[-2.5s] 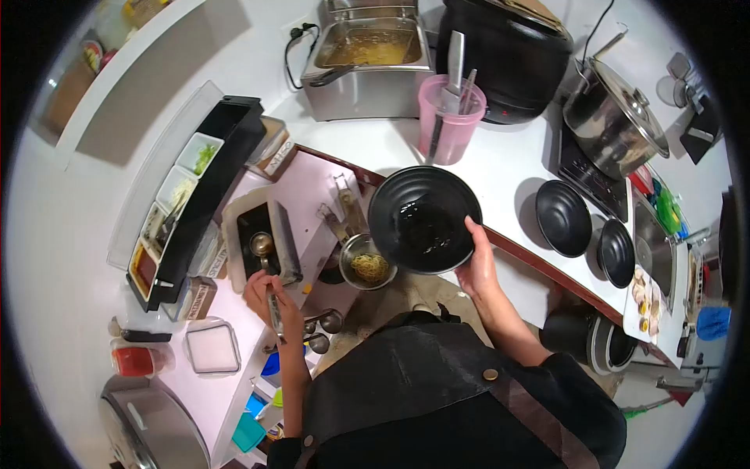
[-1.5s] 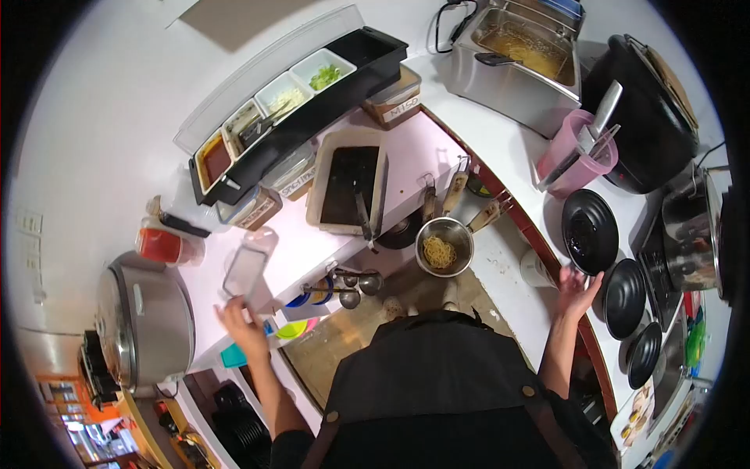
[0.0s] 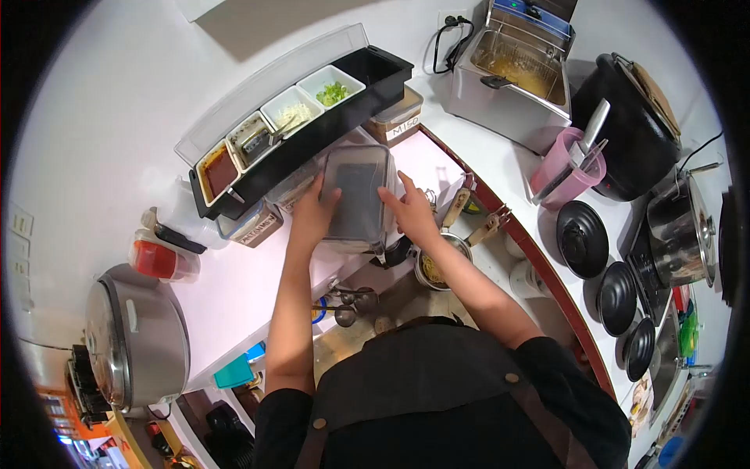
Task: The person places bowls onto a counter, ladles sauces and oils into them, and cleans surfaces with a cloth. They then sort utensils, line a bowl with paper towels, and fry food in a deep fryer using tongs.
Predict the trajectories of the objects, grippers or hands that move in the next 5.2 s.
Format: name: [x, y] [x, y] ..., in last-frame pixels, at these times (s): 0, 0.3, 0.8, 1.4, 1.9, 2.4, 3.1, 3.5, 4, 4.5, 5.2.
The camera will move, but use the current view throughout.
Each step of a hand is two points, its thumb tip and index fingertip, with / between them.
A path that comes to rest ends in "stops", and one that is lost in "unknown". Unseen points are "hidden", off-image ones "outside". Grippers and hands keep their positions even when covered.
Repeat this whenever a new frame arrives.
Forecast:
clear plastic lid: [355, 193] [356, 193] [363, 168] [364, 157] [347, 142] stops
plastic container of dark shoyu sauce: [355, 203] [357, 203] [369, 179] [372, 167] [353, 154] [347, 147] stops
plastic container of brown sauce: [295, 188] [295, 188] [295, 188] [295, 188] [295, 188] [295, 188] [295, 187] [300, 198] [320, 225] stops
cloudy plastic lid: [291, 181] [291, 181] [291, 181] [291, 181] [291, 181] [291, 181] [290, 180] [295, 190] [316, 221] [320, 224] [303, 220]
left hand: [337, 191]/[323, 175] [337, 194]/[335, 188] [349, 181]/[336, 173] [353, 176]/[331, 164] [323, 201]/[314, 186] [248, 206]/[231, 204] [218, 191]/[209, 191] [241, 212]/[231, 209] [287, 244]/[296, 240] [268, 258]/[274, 252] [250, 234]/[251, 224]
right hand: [382, 193]/[402, 171] [364, 260]/[396, 200] [401, 206]/[397, 155] [396, 188]/[397, 144] [368, 156]/[376, 124] [355, 151]/[368, 130] [308, 169]/[305, 169] [322, 194]/[319, 186] [338, 222]/[340, 223] [354, 206]/[376, 206] [341, 224]/[364, 218]

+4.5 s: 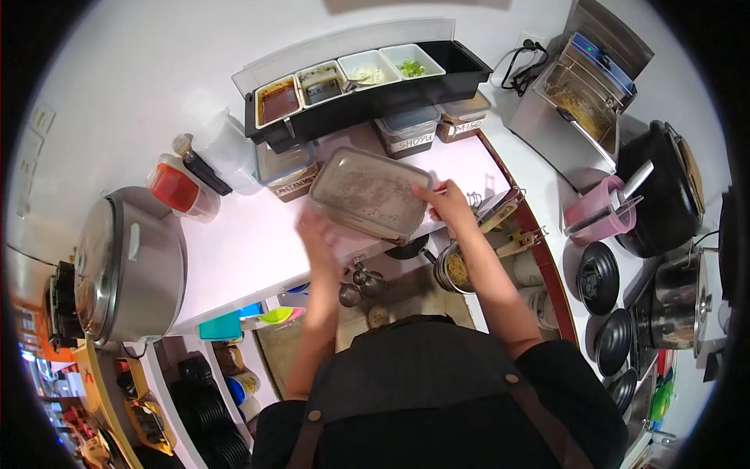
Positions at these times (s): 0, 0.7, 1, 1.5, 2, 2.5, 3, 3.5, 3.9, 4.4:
cloudy plastic lid: [370, 193] [348, 186] [241, 270] [242, 245] stops
red ladle spoon: hidden hidden hidden hidden hidden hidden [632, 202] [654, 202] [667, 203] [398, 205]
left hand: [310, 213]/[313, 210] [294, 184]/[295, 175] [198, 281]/[194, 261] [276, 272]/[262, 252] [328, 247]/[323, 235] [332, 249]/[332, 242] [327, 235]/[328, 230] [347, 226]/[349, 222] [429, 221]/[435, 215] [401, 235]/[409, 221]
right hand: [414, 185]/[431, 192] [409, 198]/[430, 198] [532, 209]/[541, 204] [632, 173]/[634, 165] [625, 207]/[622, 199] [622, 218]/[622, 202] [645, 194]/[647, 191] [669, 192]/[674, 188] [674, 212]/[679, 216] [421, 287]/[426, 273]

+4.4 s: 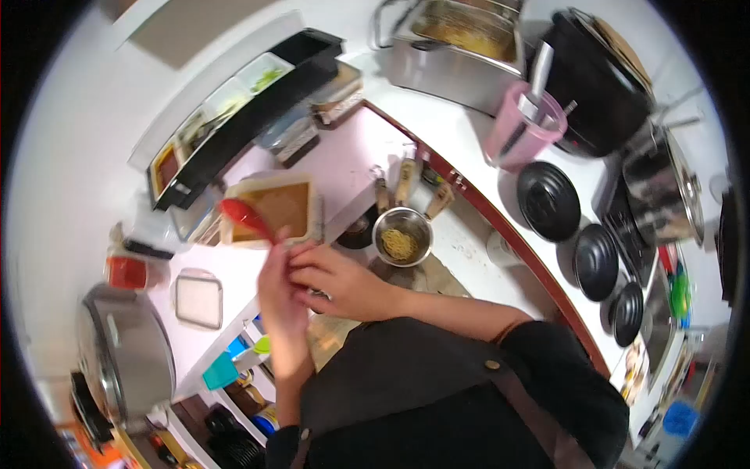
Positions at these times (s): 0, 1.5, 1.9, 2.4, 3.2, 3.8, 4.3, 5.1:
black bowl: [595, 261] [591, 257] [433, 196] [384, 192] [361, 211] [368, 211] [335, 213] [254, 197]
red ladle spoon: [258, 225] [257, 205] [269, 225] [276, 209] [262, 212] [269, 206] [241, 200] [151, 199]
left hand: [276, 249]/[286, 231] [257, 200]/[253, 199] [272, 230]/[269, 226] [278, 219]/[277, 212] [240, 209]/[245, 213] [242, 205]/[248, 209] [208, 205]/[215, 209] [163, 277]/[155, 267]
right hand: [306, 292]/[301, 278] [594, 290]/[616, 283] [476, 243]/[495, 204] [430, 233]/[446, 182] [404, 244]/[412, 193] [407, 242]/[414, 196] [379, 234]/[371, 199] [285, 212]/[279, 186]

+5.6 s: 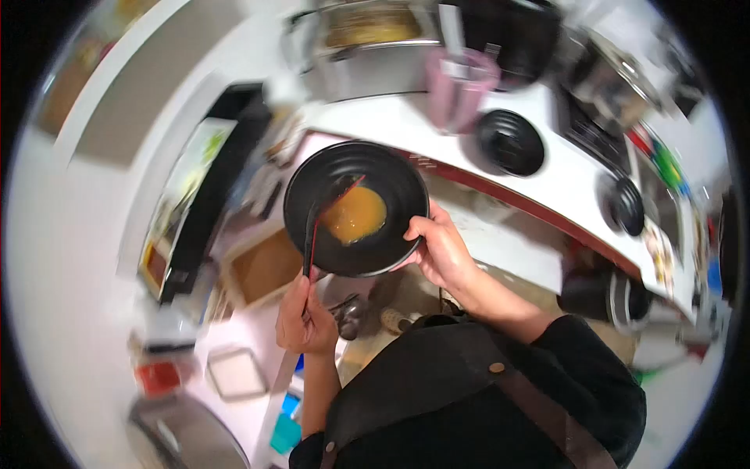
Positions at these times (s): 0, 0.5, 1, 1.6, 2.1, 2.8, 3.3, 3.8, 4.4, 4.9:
black bowl: [356, 209] [594, 209] [590, 189] stops
black bowl: [627, 206] [627, 206] [627, 206] [640, 198] [458, 242] [373, 229] [359, 199] [357, 201] [346, 211] [306, 222]
red ladle spoon: [318, 213] [565, 198] [576, 184] [604, 192] [435, 257] [238, 267] [247, 267] [256, 267] [253, 267] [219, 283]
left hand: [306, 283]/[300, 278] [571, 225]/[577, 219] [582, 204]/[582, 197] [619, 180]/[616, 181] [405, 306]/[407, 300] [237, 277]/[236, 276] [245, 291]/[245, 287] [244, 265]/[253, 269] [230, 278]/[240, 278] [195, 298]/[208, 297]
right hand: [409, 230]/[396, 198] [607, 240]/[609, 220] [607, 212]/[604, 201] [649, 231]/[657, 213] [517, 240]/[489, 221] [413, 232]/[396, 219] [403, 200]/[386, 187] [401, 200]/[382, 180] [389, 203]/[372, 185] [340, 213]/[323, 196]

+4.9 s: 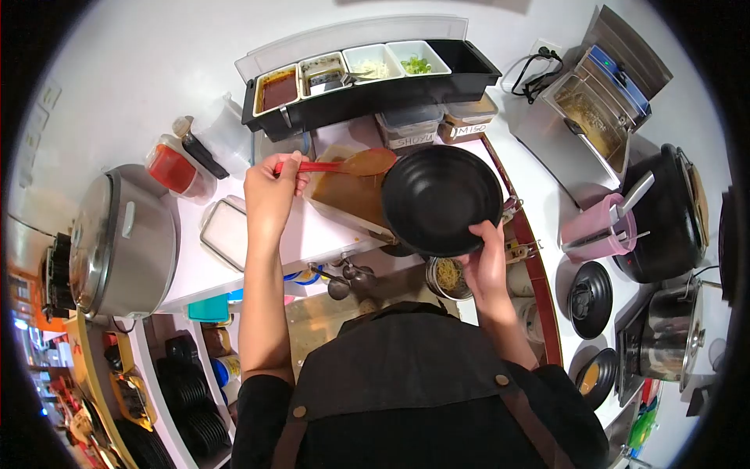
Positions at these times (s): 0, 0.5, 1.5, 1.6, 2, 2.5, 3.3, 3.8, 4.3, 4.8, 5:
black bowl: [442, 200] [431, 207] [588, 441] [592, 438] [596, 428] stops
plastic container of brown sauce: [349, 191] [349, 191] [349, 191] [349, 191] [349, 191] [349, 191] [349, 191] [369, 189] [356, 177] [349, 146] [348, 141]
cloudy plastic lid: [226, 232] [226, 232] [226, 232] [226, 232] [226, 232] [231, 231] [365, 190] [368, 184] [355, 172] [345, 139] [345, 131]
red ladle spoon: [340, 166] [400, 208] [596, 424] stops
left hand: [297, 152]/[306, 163] [383, 222]/[383, 200] [535, 400]/[546, 392] [508, 380]/[518, 373] [269, 293]/[253, 275] [212, 262]/[205, 257] [308, 185]/[306, 170] [312, 177]/[309, 166] [324, 172]/[320, 165] [307, 248]/[306, 231] [299, 268]/[299, 251]
right hand: [475, 225]/[472, 199] [459, 248]/[463, 220] [576, 456]/[582, 454] [581, 450]/[586, 447] [591, 458]/outside [426, 290]/[427, 267] [401, 171]/[398, 158] [432, 173]/[421, 165] [380, 218]/[402, 170] [355, 163]/[387, 137] [349, 153]/[369, 134]

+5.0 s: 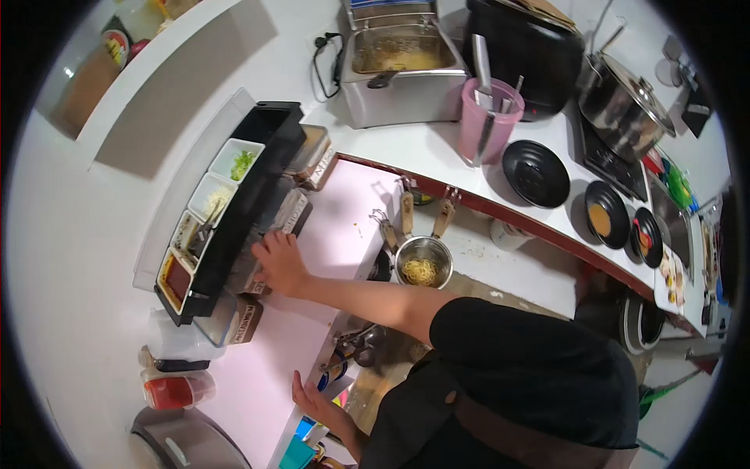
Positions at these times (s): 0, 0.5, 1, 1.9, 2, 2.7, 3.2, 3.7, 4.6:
teal cloth: hidden [666, 171] [666, 171] [709, 162] [695, 207] [299, 354] [361, 215] [279, 453] outside
left hand: [307, 385]/[297, 373] [436, 326]/[425, 314] [635, 260]/[635, 254] [626, 350]/[628, 341] [612, 354]/[609, 344] [318, 361]/[290, 365] [368, 220]/[368, 202] [290, 446]/[272, 448] [579, 416]/[576, 410]
right hand: [259, 277]/[257, 251] [474, 321]/[467, 309] [681, 190]/[680, 188] unknown

